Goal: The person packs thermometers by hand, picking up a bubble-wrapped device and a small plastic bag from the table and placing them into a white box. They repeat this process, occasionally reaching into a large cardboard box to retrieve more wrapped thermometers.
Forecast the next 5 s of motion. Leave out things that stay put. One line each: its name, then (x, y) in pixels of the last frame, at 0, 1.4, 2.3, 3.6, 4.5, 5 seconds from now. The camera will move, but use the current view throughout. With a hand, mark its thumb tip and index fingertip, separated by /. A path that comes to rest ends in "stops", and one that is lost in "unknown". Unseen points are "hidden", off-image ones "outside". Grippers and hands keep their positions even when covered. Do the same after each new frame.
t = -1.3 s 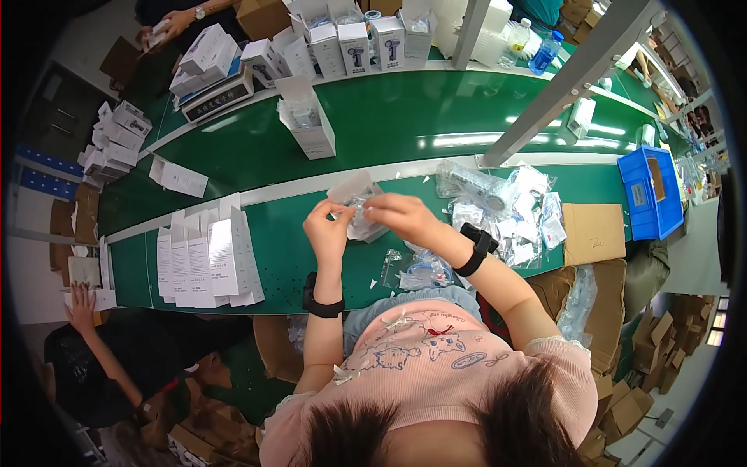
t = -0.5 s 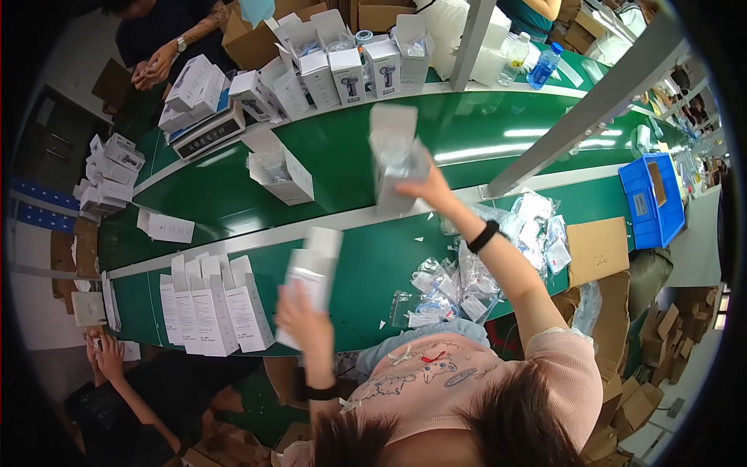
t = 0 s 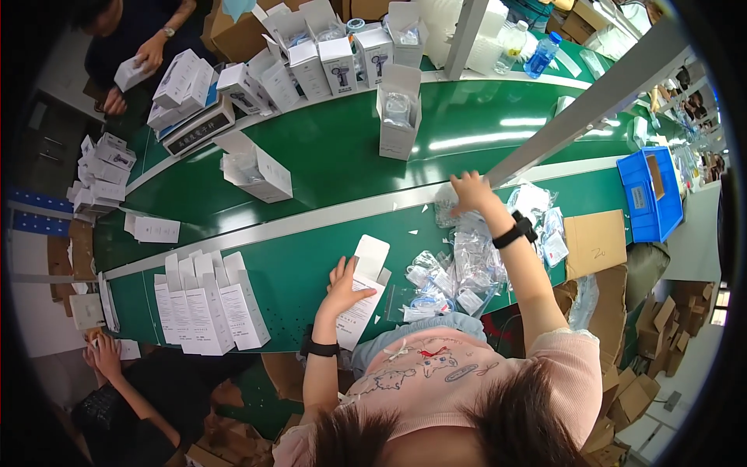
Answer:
white product box: (362, 294) (358, 260) (364, 275) (350, 285) (378, 175) (336, 155)
white product box: (244, 304) (244, 304) (244, 304) (244, 304) (322, 288) (340, 293)
bubble-wrapped thermometer: (451, 208) (353, 264) (366, 280) (350, 293) (382, 175) (354, 124)
bubble-wrapped thermometer: hidden hidden (523, 214) (523, 214) (523, 214) (479, 115)
small plastic accessory bag: hidden hidden (428, 246) (363, 266) (384, 173) hidden
left hand: (367, 291)/(347, 253) (386, 263)/(345, 259) (367, 275)/(355, 273) (349, 269)/(345, 263) (335, 316)/(307, 290) (348, 288)/(319, 256)
right hand: (456, 216)/(449, 175) (377, 270)/(371, 246) (424, 247)/(412, 230) (376, 296)/(372, 282) (388, 209)/(392, 155) (469, 138)/(466, 107)

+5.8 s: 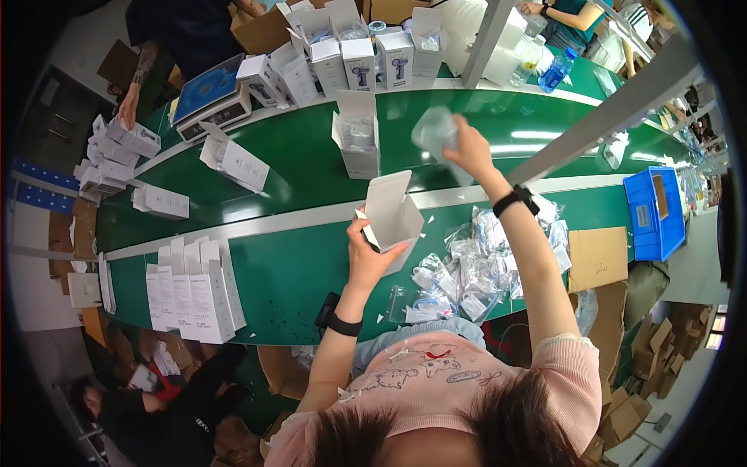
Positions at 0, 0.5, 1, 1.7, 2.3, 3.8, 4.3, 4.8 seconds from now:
white product box: (391, 222) (384, 245) (375, 260) (378, 264) (376, 264) (409, 104) (378, 114) (378, 114)
bubble-wrapped thermometer: (441, 142) (534, 388) (413, 318) (398, 366) (389, 368) (392, 99) hidden hidden
small plastic accessory bag: hidden hidden (487, 219) (444, 231) (386, 264) hidden hidden hidden
left hand: (405, 247)/(367, 222) (404, 243)/(362, 231) (391, 278)/(349, 262) (372, 266)/(367, 257) (373, 270)/(372, 257) (271, 286)/(255, 280) (229, 295)/(199, 275) (276, 295)/(258, 284)
right hand: (451, 157)/(447, 123) (393, 226)/(411, 180) (484, 210)/(488, 196) (459, 236)/(473, 208) (402, 271)/(397, 260) (408, 109)/(433, 92) (406, 162)/(417, 131) (379, 275)/(370, 258)

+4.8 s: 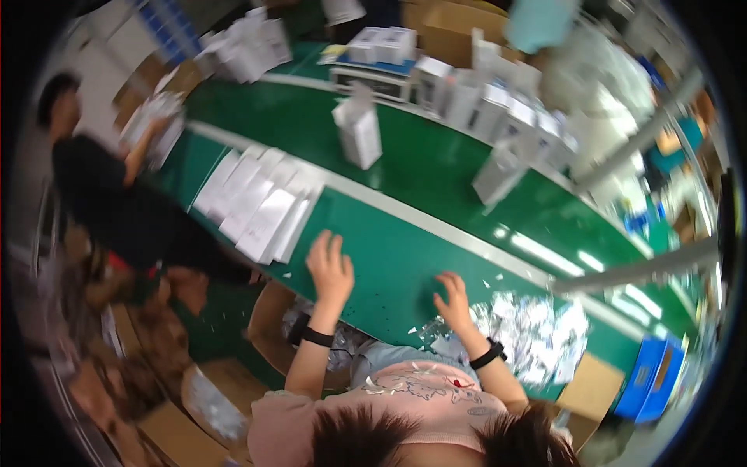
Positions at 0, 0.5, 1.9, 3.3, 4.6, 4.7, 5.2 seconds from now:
white product box: hidden hidden (420, 275) (418, 285) (476, 282) (484, 267) (484, 273)
bubble-wrapped thermometer: hidden hidden hidden (587, 253) (546, 212) (563, 218) (547, 269)
left hand: (344, 258)/(337, 237) (199, 222)/(199, 219) (288, 275)/(275, 258) (422, 301)/(402, 259) (463, 309)/(467, 276) (474, 299)/(475, 270) (487, 298)/(474, 275)
right hand: (437, 296)/(439, 278) (360, 323)/(354, 291) (419, 300)/(431, 268) (441, 294)/(454, 269) (547, 229)/(557, 209) (576, 205)/(595, 192) (536, 269)/(567, 264)

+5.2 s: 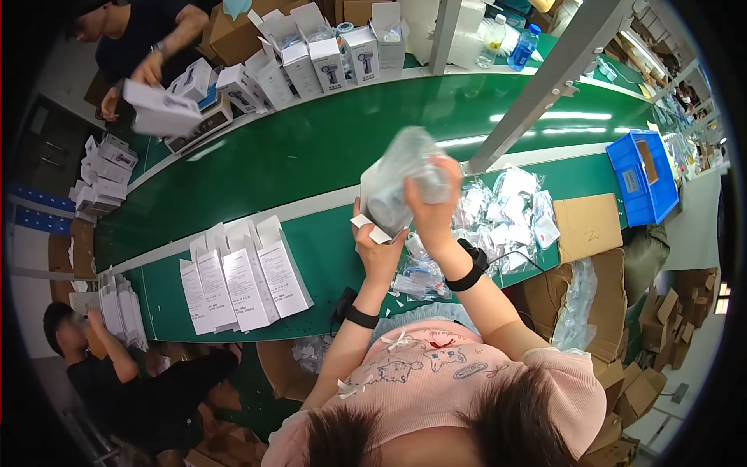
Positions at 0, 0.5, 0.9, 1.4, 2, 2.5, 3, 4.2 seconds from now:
white product box: (381, 212) (392, 203) (371, 228) (371, 226) (352, 226) (301, 162) (275, 116) (185, 165)
bubble-wrapped thermometer: (404, 177) (397, 210) (373, 240) (372, 244) (352, 199) (337, 164) hidden hidden
small plastic accessory bag: hidden hidden (427, 207) (416, 215) (366, 237) hidden hidden hidden
left hand: (405, 230)/(369, 222) (410, 238)/(383, 227) (384, 254)/(371, 238) (378, 249)/(370, 246) (349, 240)/(345, 237) (295, 156)/(292, 154) (306, 111)/(283, 101) (537, 327)/(545, 318)
right hand: (407, 181)/(436, 152) (426, 203)/(424, 178) (434, 213)/(435, 206) (425, 205)/(428, 189) (375, 252)/(370, 246) (461, 266)/(469, 253) (555, 339)/(564, 330) (543, 340)/(552, 326)

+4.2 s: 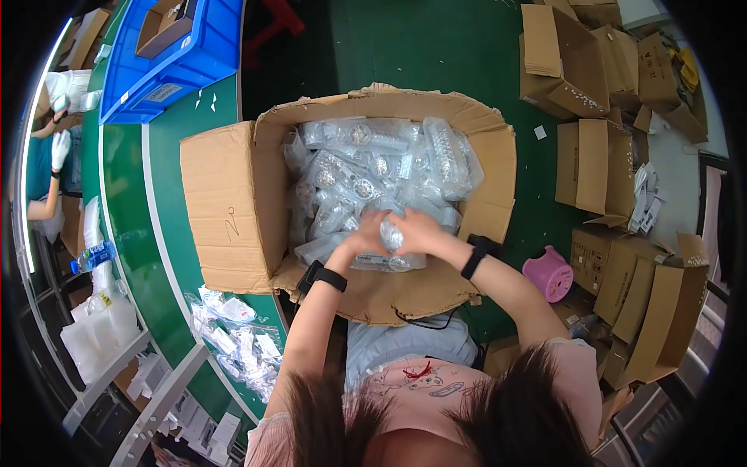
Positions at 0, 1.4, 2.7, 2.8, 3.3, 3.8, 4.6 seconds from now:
bubble-wrapped thermometer: (388, 236) (336, 202) (277, 305) (271, 328) (272, 446) (263, 410) (259, 414)
bubble-wrapped thermometer: hidden (373, 192) (242, 420) (242, 432) outside (260, 451) outside
bunch of bubble-wrapped thermometers: (449, 161) (449, 161) (426, 164) (419, 165) (249, 400) (236, 395) (234, 422)
left hand: (386, 251)/(386, 217) (317, 198)/(351, 190) (260, 302)/(300, 270) (259, 328)/(287, 298) (271, 446)/(263, 423) (251, 402)/(260, 393) (297, 429)/(277, 435)
right hand: (408, 249)/(395, 222) (446, 160)/(464, 136) (432, 189)/(433, 164) (434, 184)/(437, 155) (259, 375)/(227, 335) (234, 378)/(225, 362) (273, 424)/(259, 418)

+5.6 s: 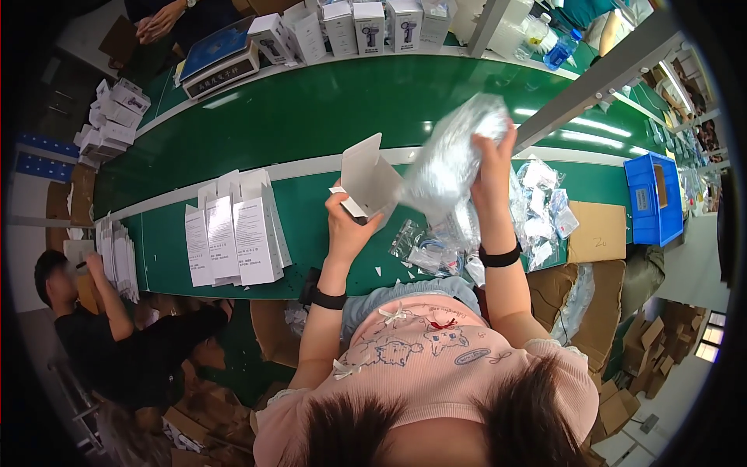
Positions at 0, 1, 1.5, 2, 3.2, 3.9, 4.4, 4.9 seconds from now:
white product box: (368, 183) (385, 188) (375, 191) (369, 202) (390, 86) (376, 78) stops
white product box: (252, 233) (252, 233) (252, 233) (252, 233) (354, 226) (369, 209) (389, 187) (397, 190)
bubble-wrapped thermometer: (453, 158) (386, 190) (372, 193) (369, 204) (397, 86) (375, 70) stops
bubble-wrapped thermometer: (457, 195) (457, 195) (457, 195) (457, 195) (457, 195) (457, 195) (447, 206) (504, 179)
small plastic accessory bag: (409, 241) (413, 245) (405, 207) (375, 208) hidden hidden hidden hidden
left hand: (383, 215)/(346, 192) (393, 212)/(372, 193) (371, 206)/(370, 197) (357, 194)/(355, 191) (362, 272)/(346, 230) (379, 223)/(346, 176) (401, 214)/(376, 187) (411, 222)/(379, 204)
right hand: (465, 136)/(486, 109) (423, 247)/(421, 239) (430, 203)/(413, 197) (394, 224)/(390, 213) (395, 118)/(415, 72) (463, 212)/(441, 213) (462, 226)/(446, 216) (533, 163)/(539, 136)

